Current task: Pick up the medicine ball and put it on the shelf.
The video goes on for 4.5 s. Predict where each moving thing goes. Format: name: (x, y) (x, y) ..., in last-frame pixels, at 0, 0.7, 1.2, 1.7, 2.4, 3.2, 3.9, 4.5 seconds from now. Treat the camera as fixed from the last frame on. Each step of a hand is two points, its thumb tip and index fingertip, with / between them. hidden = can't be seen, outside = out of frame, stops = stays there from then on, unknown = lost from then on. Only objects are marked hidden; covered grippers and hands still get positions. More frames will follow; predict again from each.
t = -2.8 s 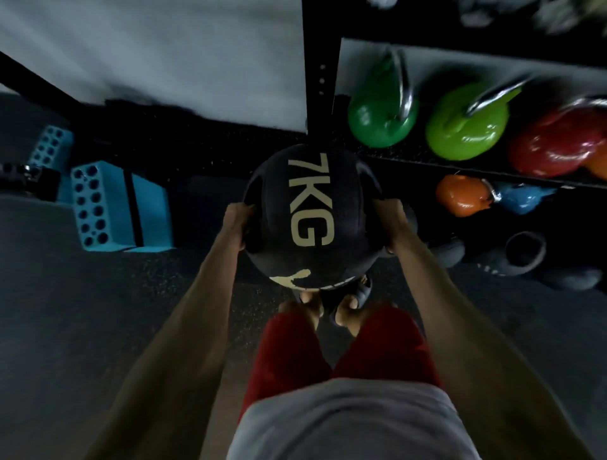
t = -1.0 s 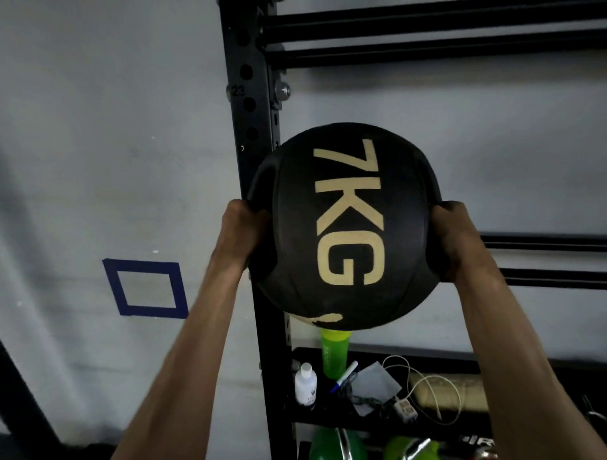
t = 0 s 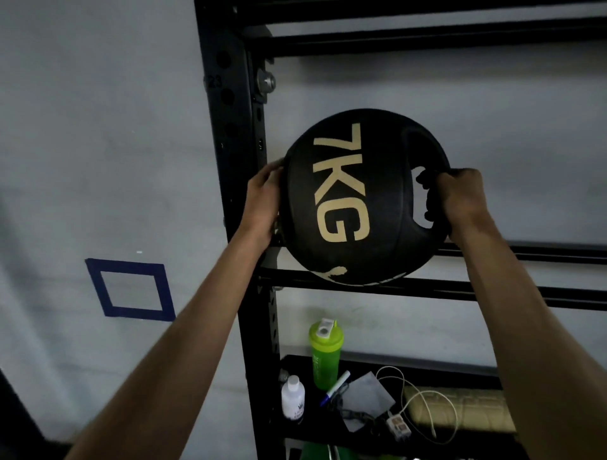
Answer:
black 7KG medicine ball with cream handprint: (365, 196) (351, 198) (338, 198) (335, 198) (326, 254) stops
left hand: (281, 172)/(294, 164) (303, 138)/(312, 142) (279, 157)/(288, 161) (291, 206)/(288, 181) outside outside outside outside
right hand: (422, 182)/(422, 190) (402, 154)/(396, 152) (374, 148)/(383, 136) (367, 203)/(386, 180) outside outside outside outside

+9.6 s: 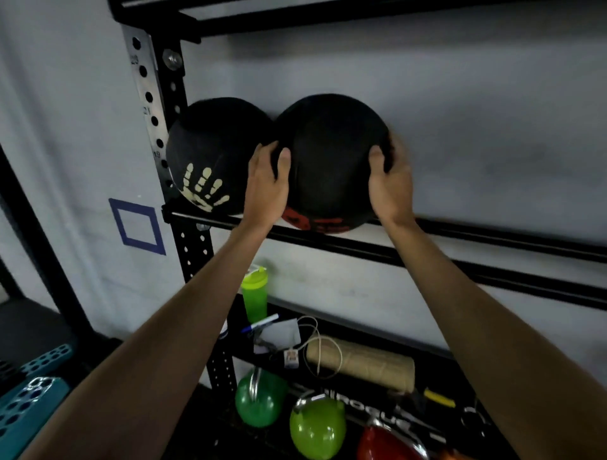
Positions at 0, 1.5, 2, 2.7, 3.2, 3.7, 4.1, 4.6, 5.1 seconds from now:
black medicine ball with red handprint: (330, 163) hidden hidden hidden hidden hidden (351, 174) stops
left hand: (285, 153)/(278, 144) outside outside outside outside outside outside (394, 404)/(418, 340) outside/(594, 195)
right hand: (375, 150)/(383, 135) outside outside outside outside outside outside outside outside

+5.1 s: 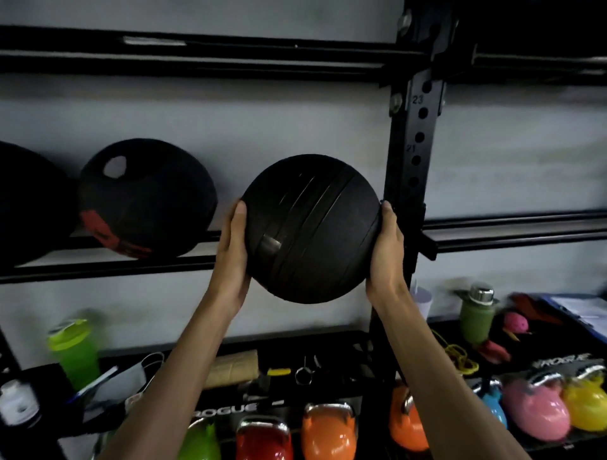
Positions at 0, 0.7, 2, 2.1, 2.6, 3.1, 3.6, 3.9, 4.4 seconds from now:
small black ribbed slam ball: (312, 229) (352, 200) hidden hidden hidden hidden hidden hidden hidden
left hand: (249, 202)/(261, 196) (311, 169)/(314, 174) (275, 437)/(280, 432) outside outside outside outside outside outside
right hand: (387, 202)/(364, 196) (393, 181)/(393, 167) (317, 456)/(316, 447) outside outside outside outside outside outside

